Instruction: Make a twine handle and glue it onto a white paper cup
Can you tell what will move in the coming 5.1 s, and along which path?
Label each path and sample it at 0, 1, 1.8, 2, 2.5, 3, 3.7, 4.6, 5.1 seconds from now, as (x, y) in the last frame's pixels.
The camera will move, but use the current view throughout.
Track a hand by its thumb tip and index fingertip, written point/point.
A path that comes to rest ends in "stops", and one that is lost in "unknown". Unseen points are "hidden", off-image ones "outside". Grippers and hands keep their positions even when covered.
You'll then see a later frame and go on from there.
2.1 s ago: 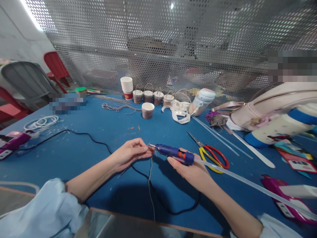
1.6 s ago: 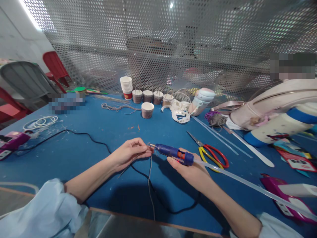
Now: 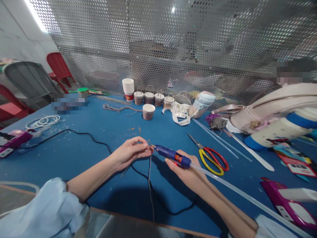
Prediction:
blue hot glue gun: (174, 156) (180, 149) (177, 144) stops
twine strand for handle: (150, 167) (149, 164) (150, 168) (153, 173) (153, 172) (164, 169) (163, 174) (163, 177) (163, 177)
left hand: (149, 145)/(146, 145) (146, 140)/(144, 140) (146, 142)/(144, 142) (149, 147)/(147, 147) (149, 147)/(144, 146) (148, 145)/(142, 147) (152, 148)/(143, 148) (153, 149)/(144, 149) (153, 149)/(147, 153)
right hand: (167, 158)/(175, 165) (173, 150)/(177, 162) (177, 165)/(181, 170) (151, 156)/(153, 149) (153, 149)/(154, 150) (158, 149)/(159, 150) (153, 152)/(156, 154) stops

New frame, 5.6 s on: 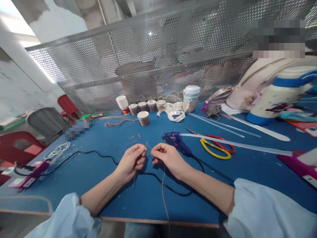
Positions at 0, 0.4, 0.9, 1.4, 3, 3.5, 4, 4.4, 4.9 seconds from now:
twine strand for handle: (164, 172) (164, 177) (165, 176) (165, 177) (151, 165) (153, 168) (154, 170) (157, 181) (158, 181)
left hand: (147, 146)/(145, 152) (148, 149)/(141, 152) (149, 149)/(149, 152) (148, 151)/(145, 157) (142, 146)/(140, 151) (143, 148)/(143, 152) (144, 148)/(144, 152) (148, 146)/(149, 150) (154, 149)/(154, 153)
right hand: (150, 152)/(152, 153) (148, 154)/(150, 154) (150, 155)/(153, 155) (148, 155)/(152, 155) (192, 173)/(187, 180) unknown

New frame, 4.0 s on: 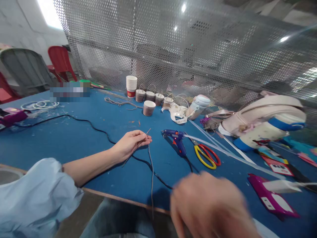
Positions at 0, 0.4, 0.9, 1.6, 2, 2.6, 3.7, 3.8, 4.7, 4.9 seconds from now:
blue hot glue gun: (176, 137) (176, 137) (176, 137) (176, 137) (175, 136) (182, 145) (184, 147) (184, 147) (186, 143) (185, 142)
twine strand for handle: (151, 158) (153, 168) (154, 168) (155, 155) (156, 156) (157, 153) (159, 153) (159, 153) stops
left hand: (146, 135)/(147, 138) (153, 134)/(152, 138) (158, 139)/(157, 142) (159, 138)/(155, 139) (160, 138)/(156, 141) (161, 140)/(156, 144) stops
right hand: (166, 198)/(168, 205) (139, 149)/(142, 154) (145, 146)/(145, 154) (183, 143)/(188, 146) (175, 139)/(172, 139) (177, 146)/(182, 153) (178, 148)/(182, 154) (178, 148)/(182, 155) (179, 142)/(179, 154) (180, 141)/(176, 148)

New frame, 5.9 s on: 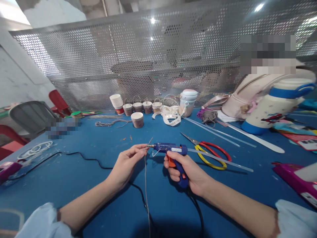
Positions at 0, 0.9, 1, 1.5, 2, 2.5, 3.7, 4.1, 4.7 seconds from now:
blue hot glue gun: (173, 151) (179, 142) (180, 141) (184, 138) (182, 148) (181, 148) (173, 155) (180, 150) (181, 148)
twine strand for handle: (145, 169) (146, 178) (146, 179) (145, 179) (145, 170) (146, 170) (148, 170) (145, 168) (145, 168)
left hand: (145, 151)/(147, 156) (156, 163)/(158, 166) (156, 163)/(157, 168) (151, 161)/(150, 167) (145, 153)/(143, 161) (144, 153)/(142, 160) (143, 152)/(142, 160) (143, 153)/(145, 162) (143, 155)/(144, 166)
right hand: (166, 151)/(165, 160) (165, 150)/(168, 149) (165, 149)/(169, 147) (172, 141)/(176, 142) (170, 154)/(174, 161) (169, 154)/(173, 160) (162, 162)/(166, 169) (168, 156)/(172, 164) (168, 155)/(173, 162)

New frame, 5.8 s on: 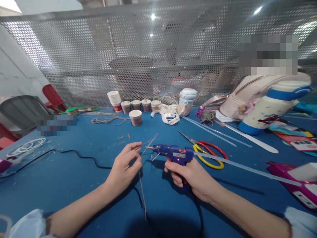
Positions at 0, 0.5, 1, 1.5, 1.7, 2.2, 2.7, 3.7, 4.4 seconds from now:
blue hot glue gun: (176, 154) (175, 155) (175, 155) (172, 157) (175, 154) (185, 146) (177, 142) stops
twine strand for handle: (140, 173) (139, 171) (140, 170) (141, 171) (141, 170) (140, 168) (138, 171) (142, 163) (145, 164)
left hand: (142, 159)/(144, 164) (140, 154)/(140, 163) (142, 150)/(144, 159) (142, 150)/(145, 160) (142, 150)/(144, 160) (139, 147)/(138, 154) (138, 151)/(135, 161) (141, 158)/(139, 168) (141, 156)/(135, 161)
right hand: (164, 161)/(168, 169) (161, 162)/(166, 171) (161, 162)/(165, 171) (160, 164)/(165, 174) (161, 162)/(165, 171) (172, 150)/(171, 158) (172, 144)/(170, 143) (151, 154)/(153, 156) (151, 157)/(154, 158)

